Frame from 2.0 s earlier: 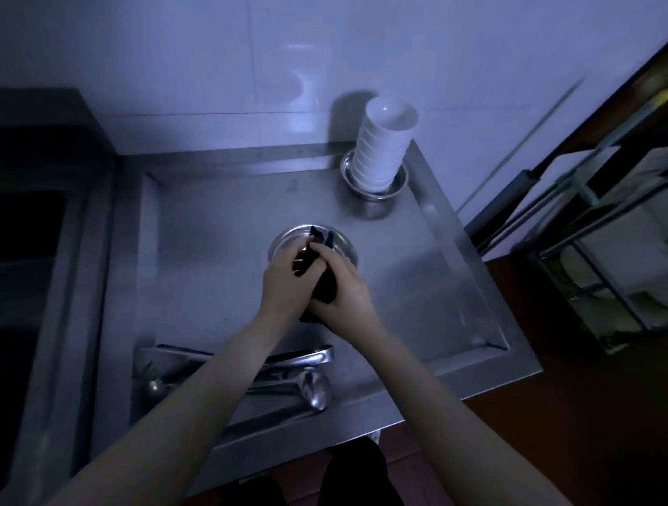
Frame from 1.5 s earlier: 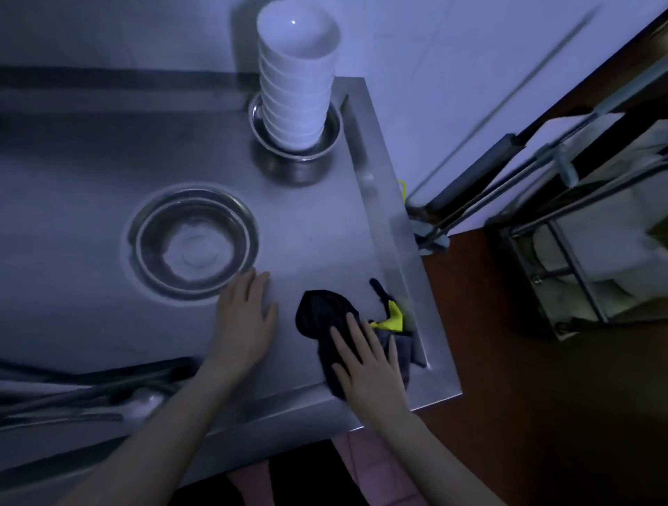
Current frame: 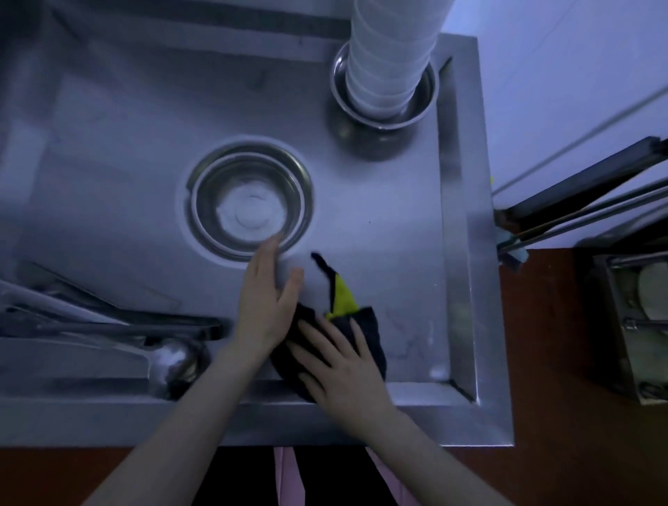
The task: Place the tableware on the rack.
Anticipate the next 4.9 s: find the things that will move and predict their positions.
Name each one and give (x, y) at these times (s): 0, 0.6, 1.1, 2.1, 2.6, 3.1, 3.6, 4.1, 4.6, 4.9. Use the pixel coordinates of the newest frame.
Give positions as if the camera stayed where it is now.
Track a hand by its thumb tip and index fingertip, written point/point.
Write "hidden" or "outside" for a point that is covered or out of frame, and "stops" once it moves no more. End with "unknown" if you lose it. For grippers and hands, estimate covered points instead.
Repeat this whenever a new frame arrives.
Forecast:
dark cloth with yellow corner: (330, 339) (342, 168) (141, 134) (87, 146) (82, 158) (148, 51) (223, 54) (261, 59) (78, 127) (159, 184)
left hand: (295, 261)/(279, 232) (168, 199)/(168, 184) (50, 132)/(69, 128) outside outside/(1, 98) (35, 147)/(26, 122) (109, 123)/(102, 99) (103, 121)/(102, 101) outside outside/(9, 143)
right hand: (305, 368)/(294, 340) (309, 175)/(325, 157) (114, 150)/(112, 127) (61, 163)/(43, 139) (42, 182)/(29, 158) (123, 62)/(124, 44) (185, 62)/(200, 44) (230, 66)/(239, 39) (46, 148)/(47, 125) (136, 201)/(126, 173)

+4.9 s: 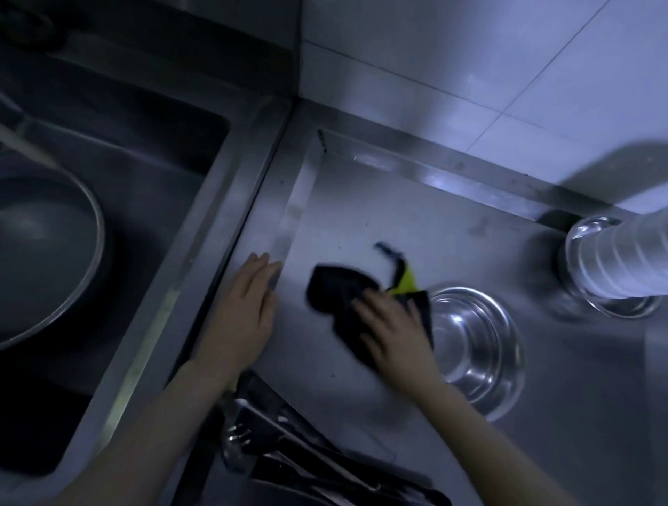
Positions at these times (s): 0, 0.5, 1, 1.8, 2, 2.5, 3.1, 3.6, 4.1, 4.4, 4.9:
dark cloth with yellow corner: (372, 310) (314, 334) (346, 259) (354, 271) (354, 271) (354, 271) (354, 271) (354, 271) hidden hidden hidden
bunch of steel tongs: (329, 459) (329, 459) (329, 459) (325, 444) (330, 437) (316, 381) (345, 378) outside hidden hidden hidden
bunch of steel ladles: (313, 488) (313, 488) (313, 488) (326, 476) (327, 475) (304, 449) (253, 459) outside hidden hidden hidden
left hand: (271, 291)/(278, 263) (266, 323)/(267, 292) (280, 405)/(276, 368) (344, 491)/(307, 458) (335, 487)/(310, 459) (308, 457)/(282, 416) (252, 504)/(228, 442) outside unknown
right hand: (363, 334)/(356, 302) (298, 368)/(283, 335) (329, 306)/(328, 270) outside outside/(377, 488) (324, 467)/(347, 447) (378, 468)/(392, 456) outside unknown

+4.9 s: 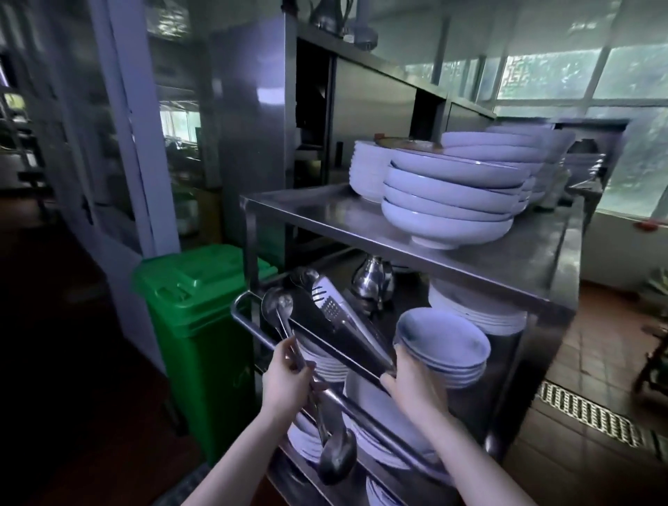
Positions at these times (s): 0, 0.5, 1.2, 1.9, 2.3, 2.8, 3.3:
bunch of steel tongs: (353, 326) (336, 296) (323, 290) (337, 302) (325, 301) (319, 297) (323, 301)
bunch of steel ladles: (305, 381) (307, 318) (307, 301) (325, 309) (318, 311) stops
left hand: (308, 366)/(298, 341) (307, 308)/(299, 293) (309, 290)/(299, 279) (337, 308)/(333, 296) (306, 302)/(308, 295) (302, 309)/(298, 281) (302, 315)/(300, 292)
right hand: (387, 371)/(393, 355) (362, 323)/(366, 316) (331, 302)/(340, 289) (358, 326)/(357, 319) (350, 330)/(348, 318) (335, 322)/(340, 311) (341, 324)/(350, 307)

